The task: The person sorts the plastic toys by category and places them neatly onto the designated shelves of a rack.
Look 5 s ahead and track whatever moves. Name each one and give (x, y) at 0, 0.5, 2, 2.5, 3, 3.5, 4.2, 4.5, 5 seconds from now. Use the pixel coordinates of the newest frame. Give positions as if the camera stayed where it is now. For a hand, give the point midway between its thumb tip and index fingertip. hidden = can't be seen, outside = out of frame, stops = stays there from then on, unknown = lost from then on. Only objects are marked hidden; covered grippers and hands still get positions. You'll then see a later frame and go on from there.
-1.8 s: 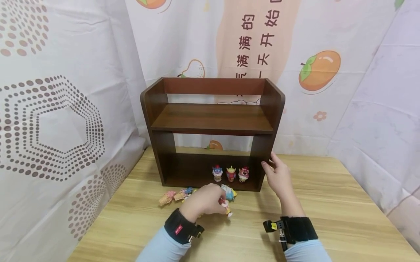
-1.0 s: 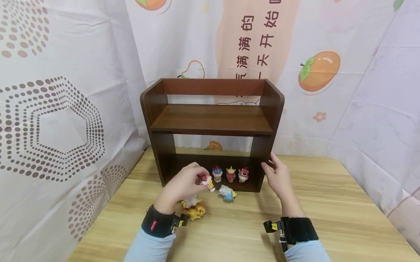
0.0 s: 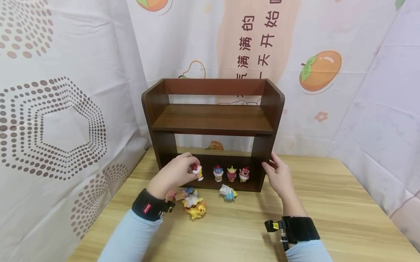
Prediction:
red and white ice cream figurine: (198, 172) (200, 172) (204, 175) stops
left hand: (201, 173) (203, 172) (208, 178) (207, 176) (203, 164) (207, 171) stops

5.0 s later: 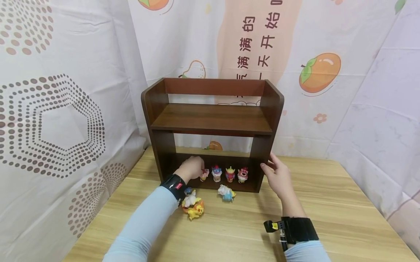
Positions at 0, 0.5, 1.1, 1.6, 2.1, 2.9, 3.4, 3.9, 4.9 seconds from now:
left hand: (205, 173) (205, 174) (205, 173) (205, 166) (203, 164) (189, 167) (180, 172) (176, 181) (173, 200)

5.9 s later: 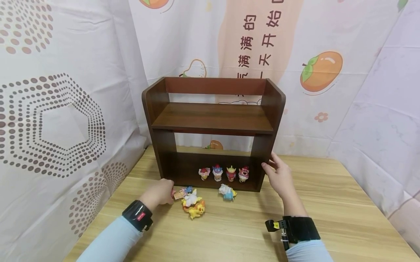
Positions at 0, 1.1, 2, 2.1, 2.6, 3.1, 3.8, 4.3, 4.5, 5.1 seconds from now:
pink ice cream figurine: (173, 193) (172, 180) (181, 165) (181, 164) (185, 163) (189, 166) (190, 166) (191, 167) (191, 168) (193, 170)
left hand: (173, 200) (175, 183) (186, 166) (187, 165) (191, 165) (193, 169) (194, 169) (194, 172) (195, 173) (197, 174)

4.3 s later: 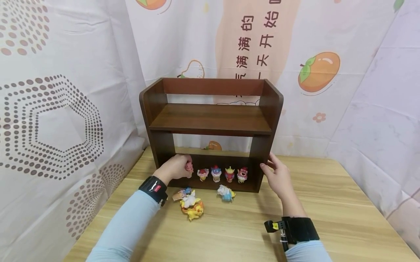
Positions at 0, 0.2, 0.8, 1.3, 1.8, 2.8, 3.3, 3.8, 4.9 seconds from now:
left hand: (192, 173) (193, 174) (195, 175) (196, 175) (197, 174) (196, 175) (195, 175) (196, 173) (189, 165)

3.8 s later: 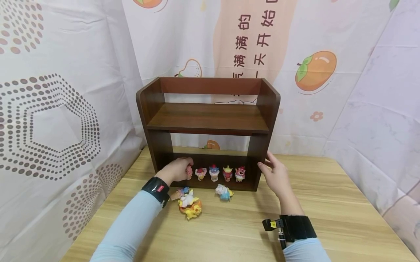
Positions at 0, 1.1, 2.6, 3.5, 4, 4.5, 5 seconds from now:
left hand: (194, 172) (186, 164) (176, 178) (182, 192) stops

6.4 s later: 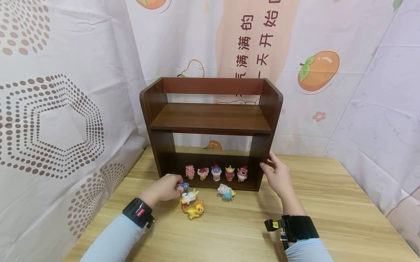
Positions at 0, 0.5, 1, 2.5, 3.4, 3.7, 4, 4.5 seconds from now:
blue Stitch ice cream figurine: (182, 188) (181, 184) (179, 179) (176, 167) (175, 168) (176, 168) (177, 169) (178, 170)
left hand: (183, 191) (184, 186) (182, 183) (180, 166) (180, 167) (182, 168) (183, 169) (182, 172)

